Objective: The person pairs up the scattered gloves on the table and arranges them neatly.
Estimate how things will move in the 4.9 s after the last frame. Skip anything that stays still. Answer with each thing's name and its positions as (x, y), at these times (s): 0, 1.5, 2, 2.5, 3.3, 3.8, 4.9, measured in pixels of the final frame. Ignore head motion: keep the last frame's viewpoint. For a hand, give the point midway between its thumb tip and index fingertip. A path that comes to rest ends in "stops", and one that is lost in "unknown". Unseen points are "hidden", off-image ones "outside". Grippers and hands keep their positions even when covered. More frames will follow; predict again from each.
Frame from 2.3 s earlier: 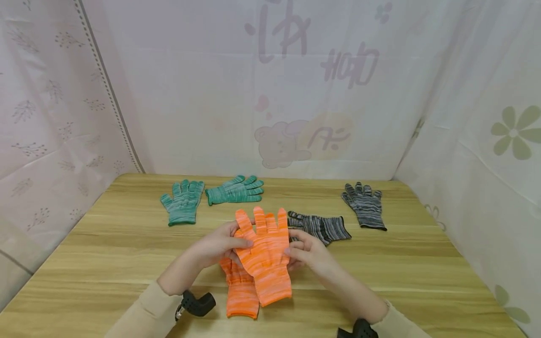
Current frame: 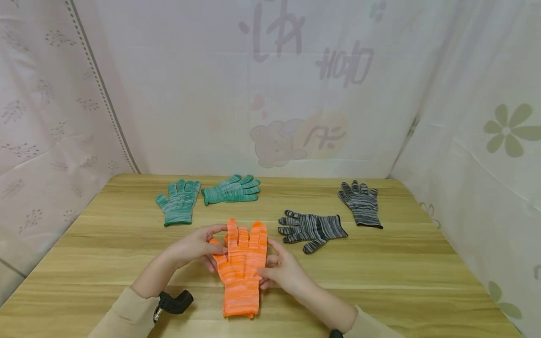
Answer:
right hand: (270, 252) (271, 258) (272, 253) (272, 258) (272, 261) (271, 260) (254, 307)

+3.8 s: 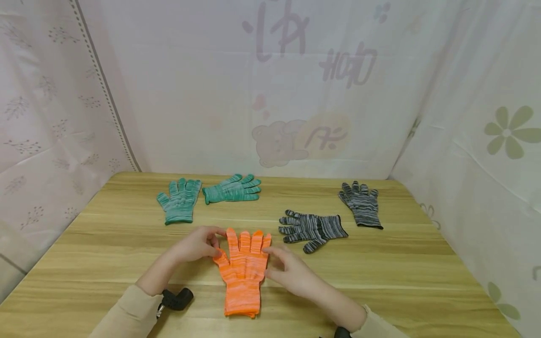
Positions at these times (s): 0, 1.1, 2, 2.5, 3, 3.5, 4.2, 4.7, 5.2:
right hand: (271, 259) (255, 305) (252, 310) (252, 314) (256, 310) stops

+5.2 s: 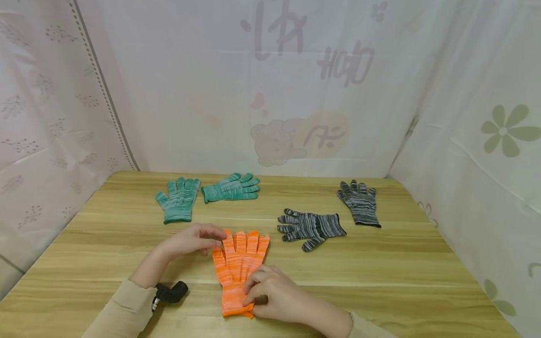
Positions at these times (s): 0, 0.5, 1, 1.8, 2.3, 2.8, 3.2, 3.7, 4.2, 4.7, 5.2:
left hand: (233, 241) (235, 243) (237, 238) (245, 246) (246, 247) (245, 247) (244, 246) (245, 252) (246, 253) (245, 253) (242, 249)
right hand: (257, 308) (257, 308) (257, 309) (254, 292) (256, 280) (256, 276) (258, 275) (265, 259) (268, 257) (268, 258) (266, 265)

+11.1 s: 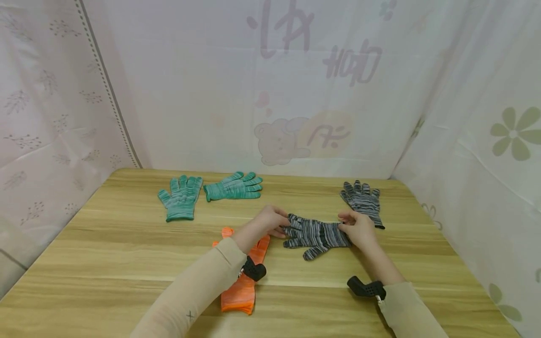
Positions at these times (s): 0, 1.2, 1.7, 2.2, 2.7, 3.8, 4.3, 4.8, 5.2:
black and gray striped glove: (317, 234) (315, 237) (315, 243) (315, 249) (311, 260) (305, 267) stops
left hand: (299, 219) (303, 213) (312, 211) (316, 210) (325, 216) (320, 227) (314, 226) stops
right hand: (348, 220) (351, 235) (351, 252) (347, 268) (343, 291) (334, 300) stops

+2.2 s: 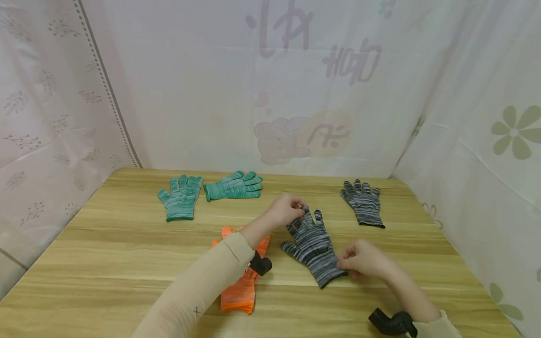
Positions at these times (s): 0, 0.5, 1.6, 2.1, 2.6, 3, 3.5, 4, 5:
black and gray striped glove: (314, 249) (311, 260) (305, 267) (305, 267) (305, 268) (305, 268) (314, 268) stops
left hand: (316, 210) (325, 216) (320, 227) (314, 225) (311, 226) (312, 227) (318, 219) (323, 208) (339, 206)
right hand: (347, 268) (343, 290) (334, 299) (333, 300) (334, 302) (335, 301) (339, 285) (353, 249) (382, 202)

